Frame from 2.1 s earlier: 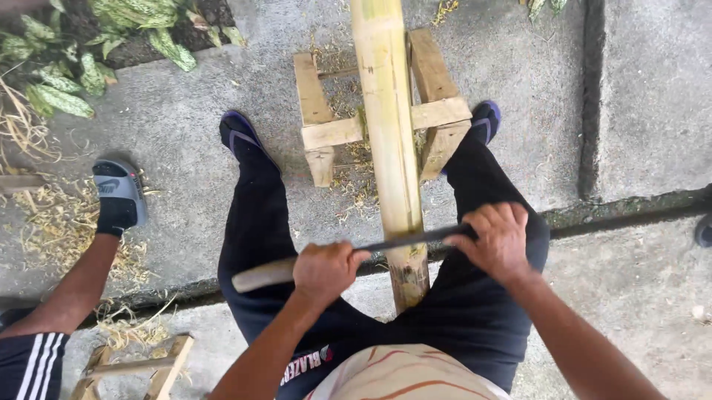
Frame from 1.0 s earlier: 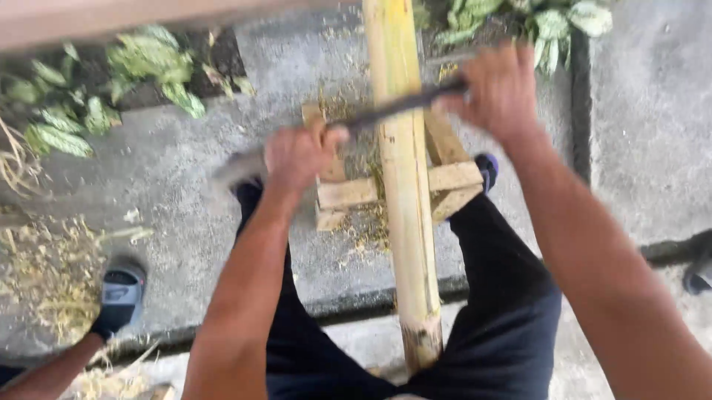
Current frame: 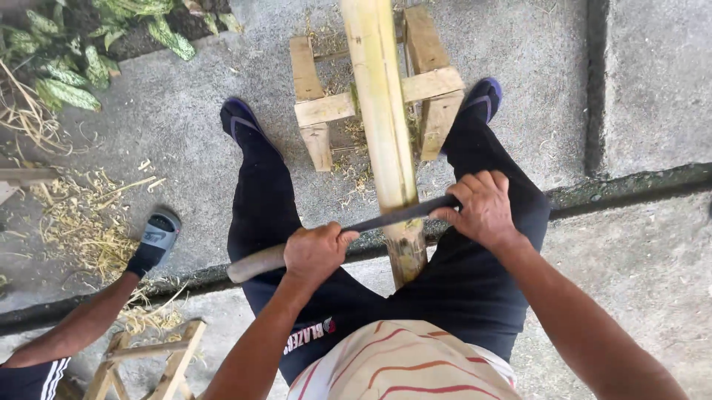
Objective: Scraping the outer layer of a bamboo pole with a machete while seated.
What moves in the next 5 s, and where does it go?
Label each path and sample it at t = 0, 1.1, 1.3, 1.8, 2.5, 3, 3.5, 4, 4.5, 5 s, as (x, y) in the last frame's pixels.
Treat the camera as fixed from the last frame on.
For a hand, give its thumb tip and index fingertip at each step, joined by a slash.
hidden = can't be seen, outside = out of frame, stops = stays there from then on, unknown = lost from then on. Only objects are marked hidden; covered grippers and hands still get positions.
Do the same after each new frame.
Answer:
machete with wooden handle: (369, 224) (364, 219) (365, 233) (361, 218) (389, 194) (349, 25) outside (358, 15) (352, 2) (368, 87)
left hand: (356, 227)/(333, 233) (358, 225)/(334, 231) (351, 233)/(330, 233) (348, 231)/(327, 232) (378, 206)/(353, 214) (334, 34)/(310, 51) outside/(313, 8) (348, 7)/(323, 21) (340, 9)/(314, 23) (355, 99)/(343, 101)
right hand: (431, 218)/(451, 193) (433, 206)/(453, 181) (434, 218)/(453, 193) (425, 217)/(447, 195) (458, 190)/(478, 162) (423, 12)/outside outside (438, 8)/outside outside (441, 71)/(470, 58)

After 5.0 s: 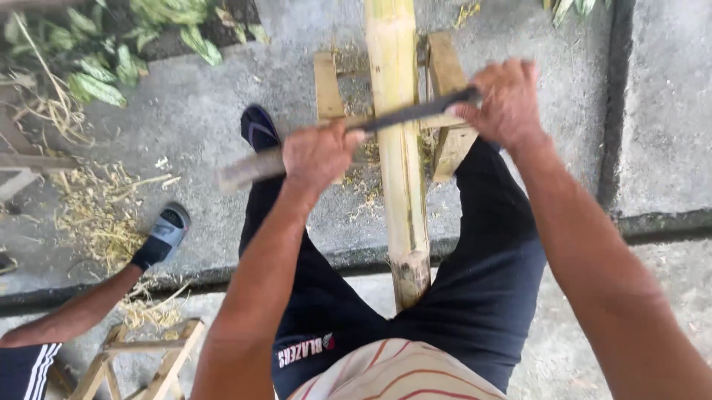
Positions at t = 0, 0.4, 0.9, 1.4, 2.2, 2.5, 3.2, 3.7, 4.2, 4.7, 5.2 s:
machete with wooden handle: (376, 123) (378, 221) (360, 64) (368, 200) (368, 196) (357, 112) (365, 184) (357, 67) (360, 66) (365, 102) (365, 117)
left hand: (362, 135)/(351, 134) (369, 233)/(348, 239) (343, 72)/(326, 81) (356, 206)/(331, 215) (356, 202)/(333, 212) (342, 118)/(318, 134) (351, 190)/(326, 203) (345, 62)/(317, 78) (351, 59)/(325, 71) (351, 106)/(330, 119) (341, 135)/(324, 146)
right hand: (448, 113)/(477, 101) (445, 211)/(465, 190) (431, 59)/(451, 41) (435, 190)/(460, 169) (437, 187)/(460, 167) (429, 101)/(456, 87) (435, 181)/(458, 160) (440, 53)/(470, 37) (440, 52)/(464, 29) (444, 92)/(461, 82) (443, 101)/(459, 79)

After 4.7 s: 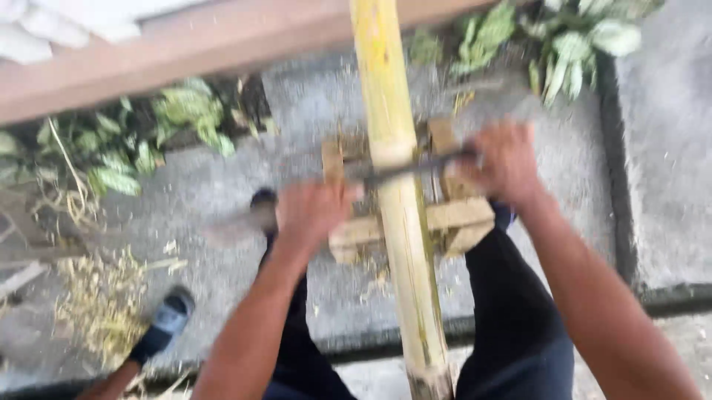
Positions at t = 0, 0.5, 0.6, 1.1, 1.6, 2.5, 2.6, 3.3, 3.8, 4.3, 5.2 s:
machete with wooden handle: (373, 178) (374, 196) (369, 205) (382, 168) (385, 168) (387, 149) (388, 173) (385, 125) (385, 147) (380, 153) (394, 158)
left hand: (360, 188)/(338, 197) (349, 213)/(331, 222) (343, 233)/(329, 214) (330, 175)/(310, 177) (339, 161)/(313, 158) (316, 163)/(319, 158) (317, 160)/(317, 158) (312, 145)/(310, 145) (320, 159)/(318, 158) (326, 151)/(325, 154) (328, 164)/(325, 155)
right hand: (453, 167)/(469, 154) (453, 181)/(469, 161) (451, 181)/(472, 168) (492, 146)/(490, 144) (490, 135)/(480, 125) (487, 121)/(478, 120) (481, 142)/(479, 144) (474, 156)/(468, 150) (476, 130)/(469, 118) (469, 136)/(459, 126) (494, 123)/(481, 120)

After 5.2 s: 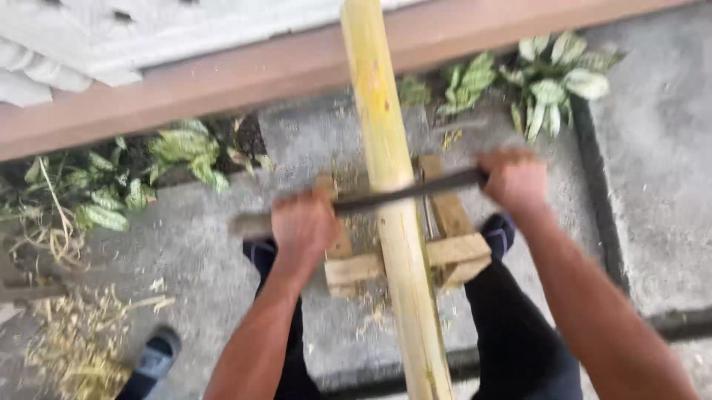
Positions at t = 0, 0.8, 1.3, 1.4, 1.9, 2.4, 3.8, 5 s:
machete with wooden handle: (387, 198) (340, 101) (305, 245) (311, 268) (394, 263) (387, 202) (319, 292) (291, 279)
yellow bamboo pole: (397, 217) (397, 217) (395, 226) (401, 227) (408, 209) (408, 209) (433, 230) (409, 211)
left hand: (321, 206)/(318, 198) (293, 160)/(291, 155) (341, 342)/(331, 339) (350, 358)/(341, 354) (327, 286)/(323, 289) (318, 218)/(313, 229) (375, 373)/(362, 360) (340, 336)/(347, 338)
right hand: (485, 161)/(472, 159) (451, 89)/(465, 38) (387, 371)/(381, 344) (393, 371)/(381, 342) (504, 208)/(491, 211) (504, 159)/(486, 163) (428, 399)/(421, 362) (418, 371)/(453, 323)

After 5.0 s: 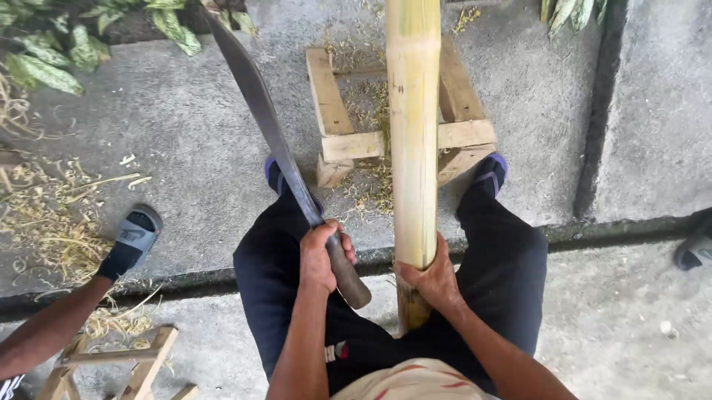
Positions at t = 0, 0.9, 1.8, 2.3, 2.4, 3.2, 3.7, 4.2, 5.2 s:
machete with wooden handle: (286, 164) (307, 208) (366, 193) (356, 207) (349, 211) (377, 116) (381, 109) (386, 150) (389, 146)
left hand: (332, 224)/(338, 228) (343, 253)/(348, 249) (380, 238)/(376, 237) (369, 249)/(368, 231) (368, 251)/(366, 234) (354, 131)/(334, 149) (367, 123)/(339, 132) (365, 163)/(339, 167) (377, 156)/(340, 167)
right hand: (399, 266)/(434, 228) (385, 265)/(414, 235) (600, 337)/(612, 319) (534, 316)/(539, 296) (488, 282)/(487, 256) (470, 76)/(475, 10) (464, 92)/(481, 71) (459, 139)/(478, 128) (472, 142)/(487, 130)

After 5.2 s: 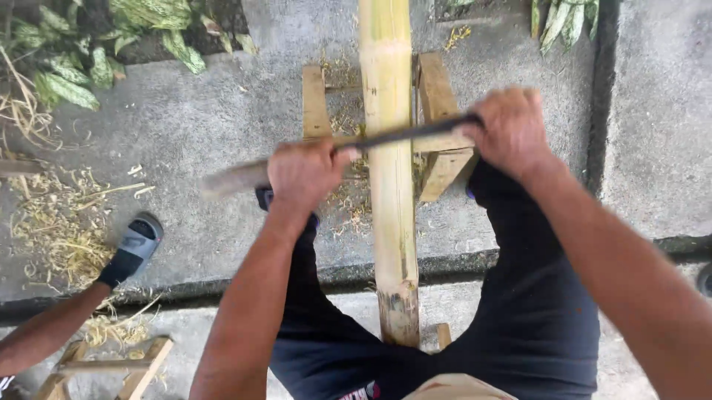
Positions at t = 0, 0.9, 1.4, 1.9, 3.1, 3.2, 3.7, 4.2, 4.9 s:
machete with wooden handle: (373, 141) (370, 171) (368, 191) (368, 118) (368, 212) (367, 194) (370, 227) (367, 272) (367, 239)
left hand: (358, 150)/(324, 164) (353, 181)/(322, 192) (352, 204)/(323, 216) (355, 128)/(321, 144) (358, 222)/(330, 229) (357, 209)/(330, 218) (355, 242)/(331, 244) (353, 280)/(329, 283) (343, 237)/(324, 250)
right hand: (457, 134)/(474, 121) (448, 163)/(465, 144) (439, 182)/(463, 171) (445, 109)/(464, 95) (441, 209)/(464, 193) (443, 189)/(468, 173) (444, 218)/(462, 206) (438, 267)/(451, 249) (437, 236)/(458, 222)

